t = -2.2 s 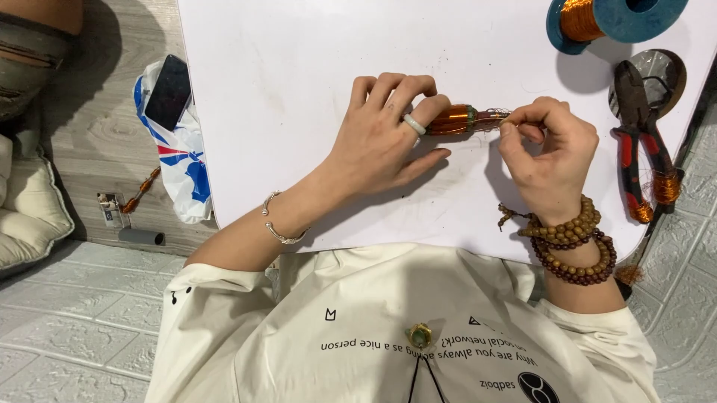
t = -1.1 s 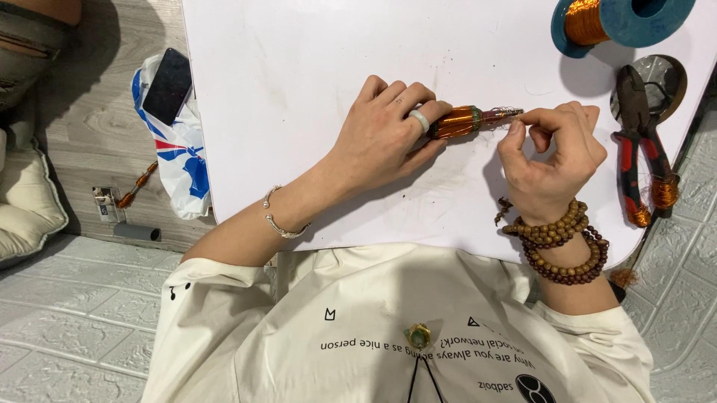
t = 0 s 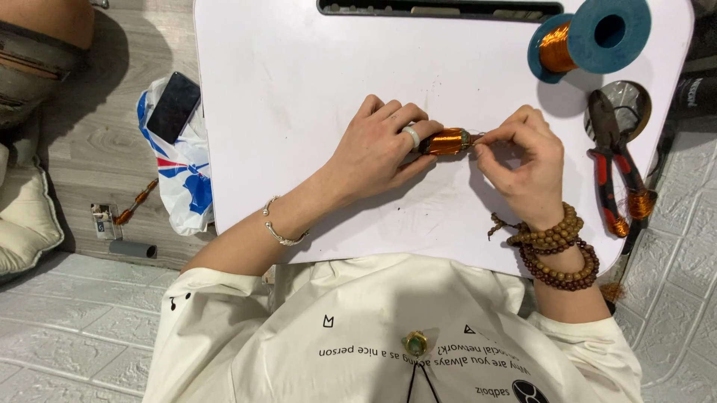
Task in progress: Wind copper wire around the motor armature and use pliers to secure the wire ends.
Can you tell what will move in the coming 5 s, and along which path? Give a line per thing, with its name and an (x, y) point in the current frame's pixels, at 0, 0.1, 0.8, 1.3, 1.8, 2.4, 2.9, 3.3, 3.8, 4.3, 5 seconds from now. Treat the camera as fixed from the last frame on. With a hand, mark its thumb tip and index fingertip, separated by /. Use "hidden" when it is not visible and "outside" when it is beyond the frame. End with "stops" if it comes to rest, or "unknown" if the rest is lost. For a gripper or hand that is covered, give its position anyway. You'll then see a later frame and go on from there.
copper-wound motor armature: (446, 142) (448, 141) (446, 118) stops
left hand: (436, 156)/(438, 129) (437, 156)/(440, 128) (434, 135)/(442, 106) (434, 136)/(442, 107) (435, 134)/(443, 102) stops
right hand: (477, 145)/(479, 144) (472, 145)/(477, 143) (473, 129)/(475, 131) (473, 125)/(472, 127) (473, 128)/(477, 128) (467, 128)/(471, 106) (471, 127)/(471, 123) (472, 129)/(471, 124) (471, 130)/(472, 127) (466, 133)/(466, 124) (466, 130)/(468, 125)

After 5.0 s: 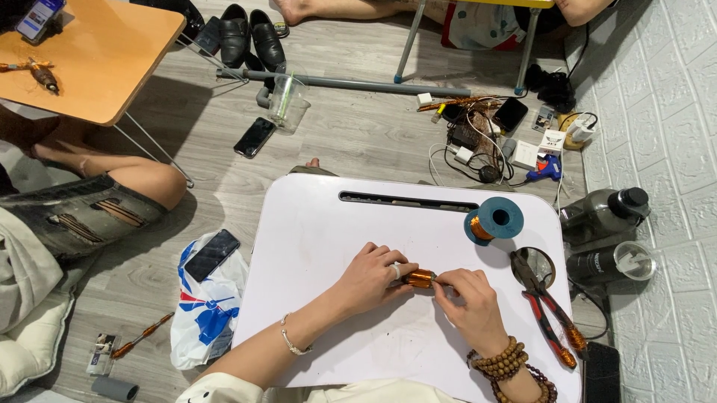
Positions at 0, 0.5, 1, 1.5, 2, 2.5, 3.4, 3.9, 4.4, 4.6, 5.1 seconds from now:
left hand: (414, 288)/(416, 267) (413, 287)/(416, 266) (413, 288)/(417, 268) (413, 285)/(416, 266) (411, 287)/(417, 265) (412, 286)/(417, 267) (412, 291)/(408, 276) (403, 276)/(400, 271) (392, 274)/(385, 273) (392, 283)/(387, 279) (403, 289)/(398, 290)
right hand: (434, 286)/(436, 283) (435, 287)/(436, 285) (438, 286)/(438, 283) (438, 284)/(437, 285) (440, 283)/(439, 285) (436, 285)/(437, 283) (438, 289)/(439, 292) (418, 296)/(428, 257) (425, 291)/(427, 269) stops

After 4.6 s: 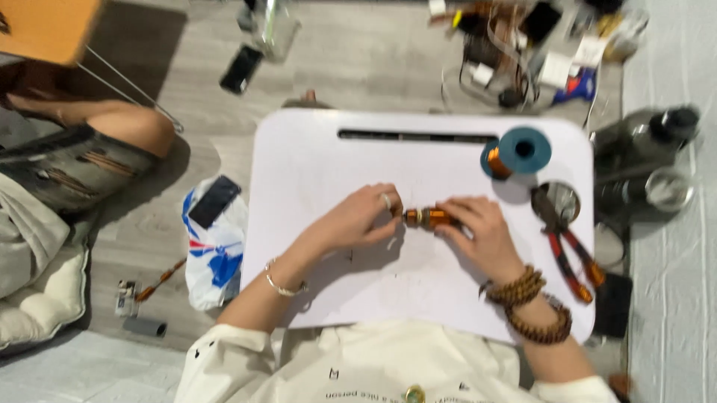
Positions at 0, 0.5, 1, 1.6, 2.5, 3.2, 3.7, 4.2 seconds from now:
copper-wound motor armature: (440, 218) (441, 212) (439, 207) (437, 203) (435, 203) (433, 208) stops
left hand: (400, 223)/(395, 218) (413, 229)/(406, 231) (422, 219)/(416, 214) (404, 208)/(410, 203) (419, 215)/(413, 203) (431, 218)/(410, 208) (420, 212)/(405, 211) (415, 217)/(408, 210)
right hand: (437, 227)/(440, 205) (440, 224)/(439, 201) (438, 218)/(437, 193) (440, 216)/(437, 192) (434, 216)/(433, 192) (432, 217)/(426, 194) (431, 219)/(426, 194) (435, 224)/(437, 200)

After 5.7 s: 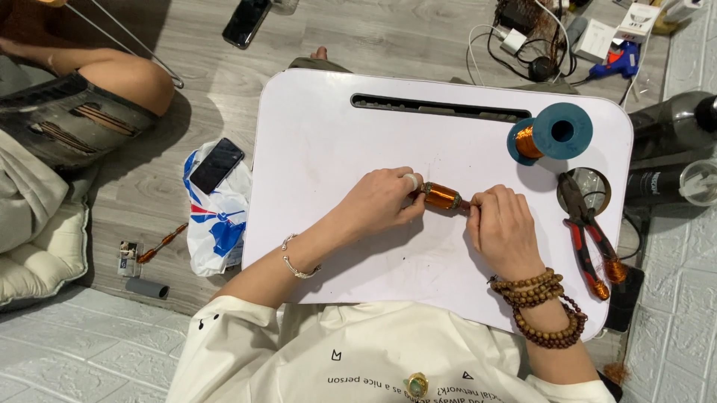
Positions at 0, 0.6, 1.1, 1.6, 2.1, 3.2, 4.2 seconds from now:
copper-wound motor armature: (441, 197) (442, 192) (441, 191) (442, 194) (441, 199) (442, 202) (440, 217)
left hand: (422, 195)/(411, 198) (428, 191)/(410, 194) (431, 186)/(409, 193) (435, 189)/(408, 195) (440, 196)/(407, 197) (426, 195)/(406, 202) (422, 221)/(408, 221)
right hand: (474, 206)/(477, 208) (477, 199)/(477, 196) (477, 198)/(477, 193) (474, 199)/(473, 195) (476, 205)/(473, 202) (446, 215)/(450, 195) (449, 223)/(447, 213)

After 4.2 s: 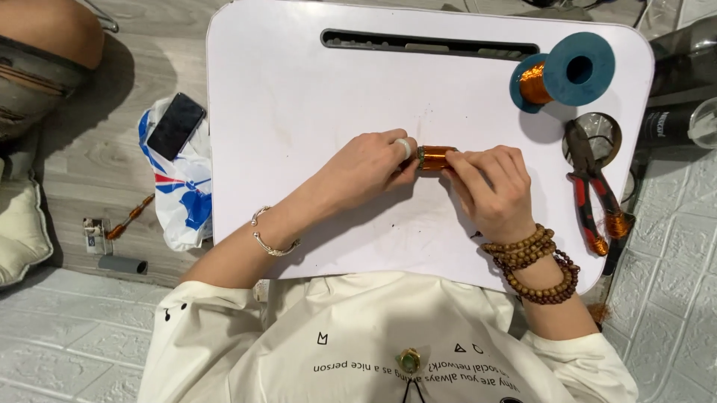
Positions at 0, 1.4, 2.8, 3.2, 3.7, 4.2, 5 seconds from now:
copper-wound motor armature: (437, 158) (437, 147) (431, 135) (428, 146) (413, 160) (401, 174) (407, 168)
left hand: (416, 165)/(400, 165) (415, 153)/(404, 166) (414, 137)/(396, 153) (415, 139)/(397, 154) (415, 128)/(401, 149) (410, 125)/(401, 149) (398, 120)/(390, 144)
right hand: (448, 165)/(446, 154) (447, 154)/(446, 142) (457, 144)/(458, 144) (451, 151)/(446, 153) (434, 171)/(422, 173) (409, 198)/(406, 202) (434, 188)/(428, 193)

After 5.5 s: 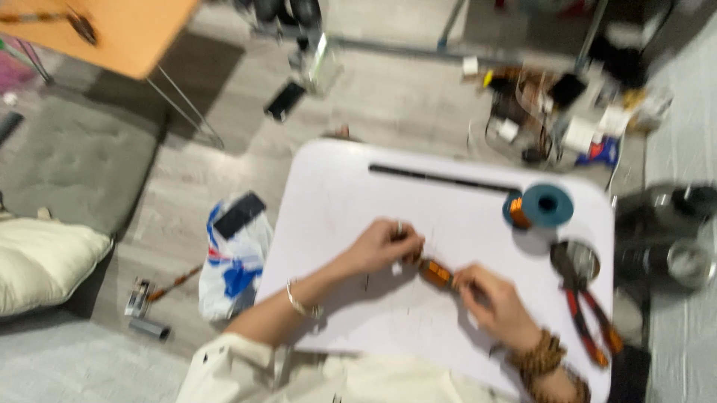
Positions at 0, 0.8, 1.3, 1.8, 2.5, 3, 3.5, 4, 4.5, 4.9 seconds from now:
copper-wound motor armature: (436, 273) (445, 276) (444, 276) (444, 273) (446, 273) (444, 285) (441, 284) (441, 282) (442, 279) (445, 274)
left hand: (423, 239)/(415, 257) (419, 263)/(417, 269) (422, 267)/(412, 273) (421, 260)/(412, 271) (426, 258)/(421, 254) (425, 294)/(433, 269) (424, 298)/(435, 270) (442, 297)/(450, 265) (443, 293)/(442, 269) (448, 286)/(449, 263)
right hand: (462, 288)/(457, 286) (467, 287)/(466, 290) (465, 289)/(465, 290) (470, 285)/(469, 289) (479, 370)/(479, 368) unknown

